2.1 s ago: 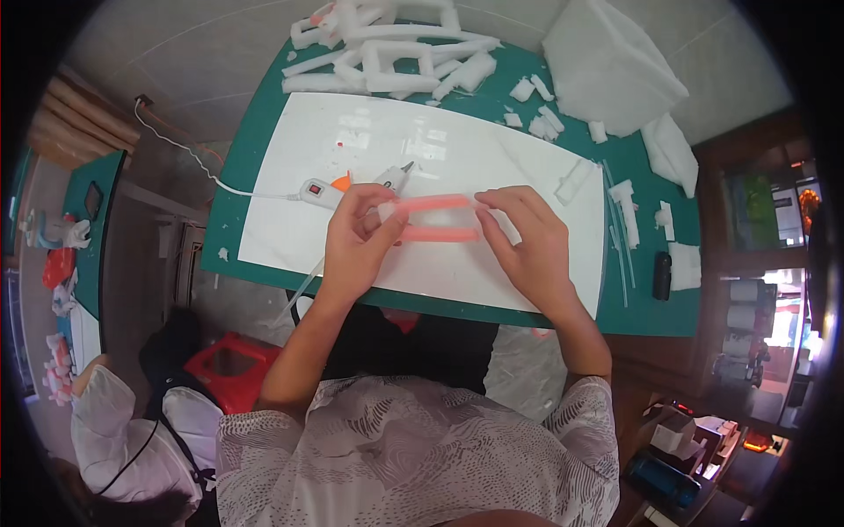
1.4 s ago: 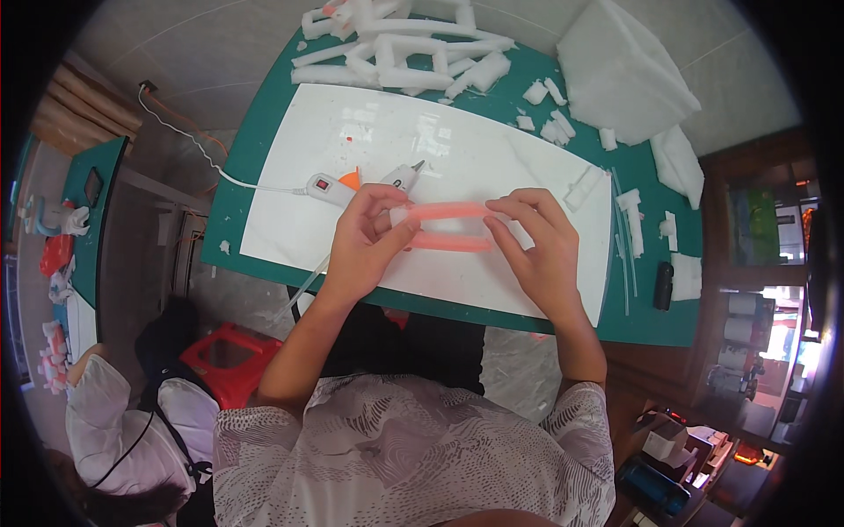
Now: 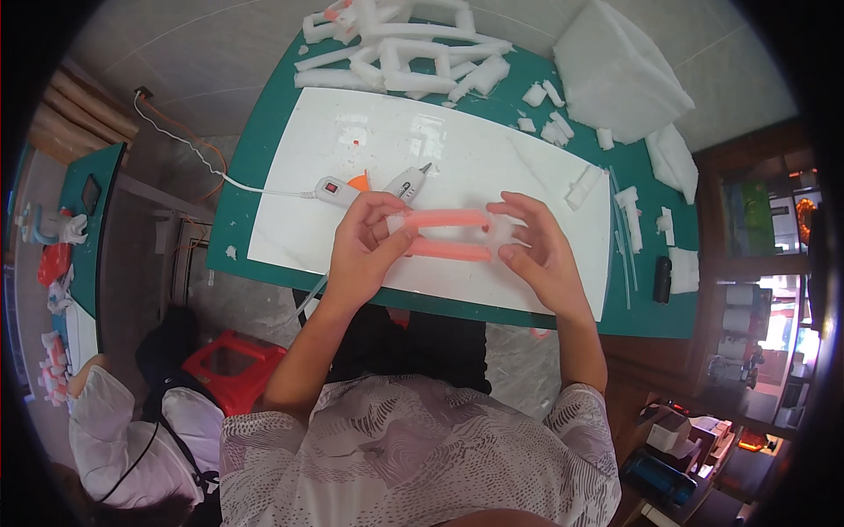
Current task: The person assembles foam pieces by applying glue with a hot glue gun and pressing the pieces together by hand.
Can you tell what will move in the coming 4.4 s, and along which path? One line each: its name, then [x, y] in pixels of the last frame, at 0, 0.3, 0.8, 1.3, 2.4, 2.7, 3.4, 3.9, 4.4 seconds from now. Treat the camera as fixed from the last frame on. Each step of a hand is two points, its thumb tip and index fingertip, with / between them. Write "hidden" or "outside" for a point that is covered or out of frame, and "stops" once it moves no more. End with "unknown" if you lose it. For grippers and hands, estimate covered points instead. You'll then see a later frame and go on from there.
right hand: [502, 250]/[507, 194] [503, 248]/[500, 202] [504, 243]/[500, 219] [503, 242]/[501, 218] [504, 242]/[506, 218] [508, 244]/[501, 229] [511, 237]/[503, 225] [510, 229]/[502, 215] [509, 235]/[508, 218]

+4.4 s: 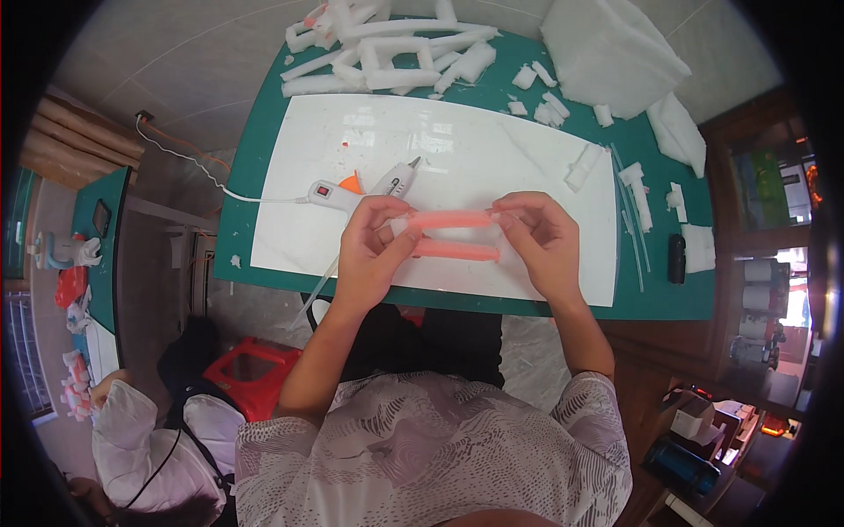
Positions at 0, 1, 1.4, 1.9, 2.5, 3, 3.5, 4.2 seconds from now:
white hot glue gun: [389, 187] [389, 187] [389, 187] [389, 187] [389, 187] [389, 187] [389, 187] [375, 202]
left hand: [413, 234]/[405, 205] [410, 227]/[403, 206] [409, 229]/[401, 207] [412, 248]/[404, 216] [424, 257]/[424, 232] [427, 259]/[428, 231] [377, 246]/[384, 210] [309, 213]/[344, 177]
right hand: [503, 223]/[501, 205] [506, 231]/[497, 217] [503, 230]/[491, 209] [501, 247]/[495, 215] [497, 255]/[489, 233] [491, 257]/[489, 220] stops

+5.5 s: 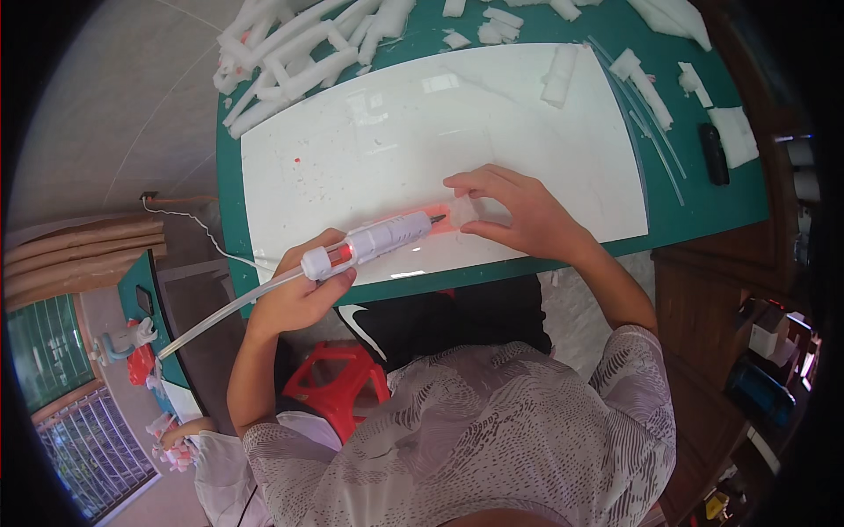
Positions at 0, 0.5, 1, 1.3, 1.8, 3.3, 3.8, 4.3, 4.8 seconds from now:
white hot glue gun: [368, 242] [374, 239] [369, 240] [369, 240] [368, 239] [380, 234] [336, 229] [298, 223] [280, 235]
left hand: [352, 274]/[354, 257] [354, 270]/[361, 257] [352, 273]/[353, 262] [351, 272]/[353, 261] [352, 272]/[351, 261] [357, 267]/[357, 253] [323, 268]/[324, 247] [296, 250]/[288, 226] [277, 253]/[277, 221]

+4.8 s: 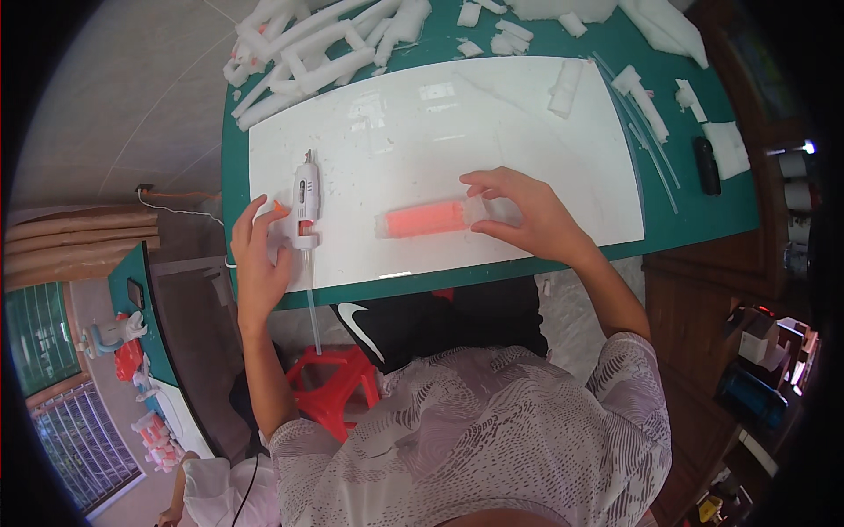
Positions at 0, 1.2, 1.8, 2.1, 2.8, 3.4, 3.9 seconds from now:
pink and white foam frame: [427, 217] [377, 159] [285, 106] [257, 121] [279, 117] [293, 113] [293, 114]
left hand: [280, 248]/[282, 215] [374, 177]/[374, 141] [276, 137]/[268, 86] [244, 156]/[221, 109] [267, 152]/[251, 102] [282, 144]/[274, 93] [286, 142]/[273, 95]
right hand: [482, 229]/[464, 182] [459, 166]/[473, 132] [380, 99]/[399, 47] [368, 116]/[353, 58] [375, 121]/[376, 71] [386, 111]/[381, 61] [385, 113]/[380, 64]

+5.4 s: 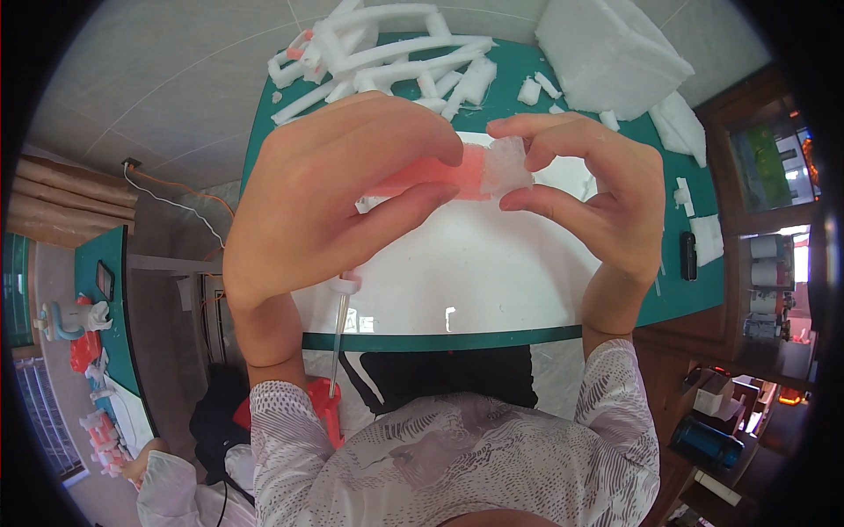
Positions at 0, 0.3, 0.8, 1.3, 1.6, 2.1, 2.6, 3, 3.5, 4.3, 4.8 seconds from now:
pink and white foam frame: [438, 174] [436, 157] [431, 159] [434, 149] [445, 148] [467, 164] [470, 166] [468, 160] [469, 161] [466, 157] [464, 135]
left hand: [415, 192]/[440, 156] [416, 172]/[430, 137] [418, 146]/[418, 121] [437, 163]/[438, 122] [438, 159]/[445, 128] [448, 163]/[451, 141] [446, 163]/[450, 139] [448, 150]/[446, 131] [450, 150]/[448, 130] [447, 149]/[449, 127] [448, 141]/[440, 127]
right hand: [511, 207]/[535, 165] [510, 186]/[526, 140] [515, 146]/[518, 123] [520, 141]/[516, 119] [518, 142]/[519, 121] [516, 146]/[518, 123] [515, 148]/[516, 126] [520, 148]/[523, 122] [517, 148]/[518, 123] [512, 147]/[512, 119] [499, 150]/[514, 106]

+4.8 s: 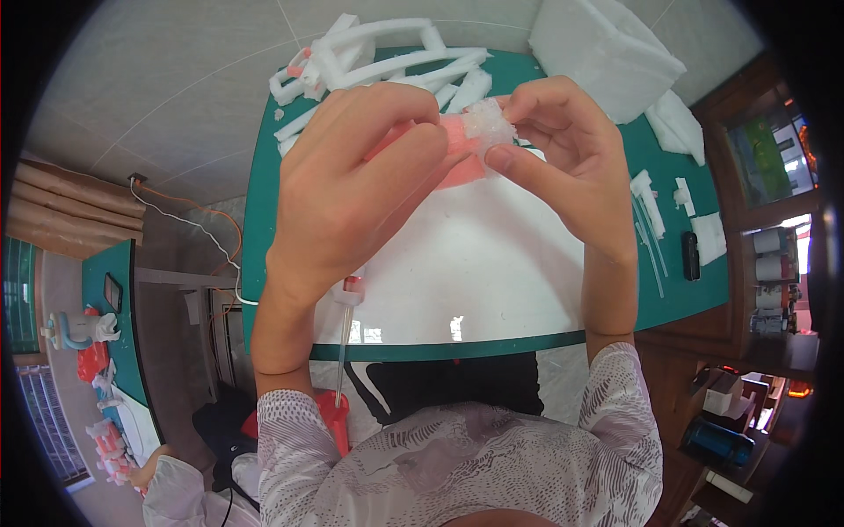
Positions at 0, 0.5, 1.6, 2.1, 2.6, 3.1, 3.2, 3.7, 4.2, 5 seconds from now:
pink and white foam frame: [454, 149] [455, 141] [462, 146] [444, 158] [455, 125] [422, 155] [424, 151] [443, 148] [446, 174] [465, 180]
white hot glue gun: [351, 285] [351, 285] [351, 285] [351, 285] [351, 285] [331, 283] [315, 301] [360, 292] [450, 213] [467, 222]
left hand: [439, 155]/[430, 142] [455, 165]/[430, 143] [472, 184]/[436, 166] [437, 185]/[412, 140] [313, 287]/[325, 253] [318, 283]/[315, 259] [306, 288]/[302, 266] [332, 245]/[326, 218] [399, 257]/[393, 222] [416, 268]/[417, 236]
right hand: [489, 162]/[501, 118] [482, 162]/[505, 112] [488, 177]/[516, 125] [495, 170]/[529, 121] [507, 135]/[539, 92] [481, 170]/[501, 132] [481, 165]/[501, 128] [489, 171]/[517, 141] [484, 206]/[513, 185] [491, 221]/[519, 204]

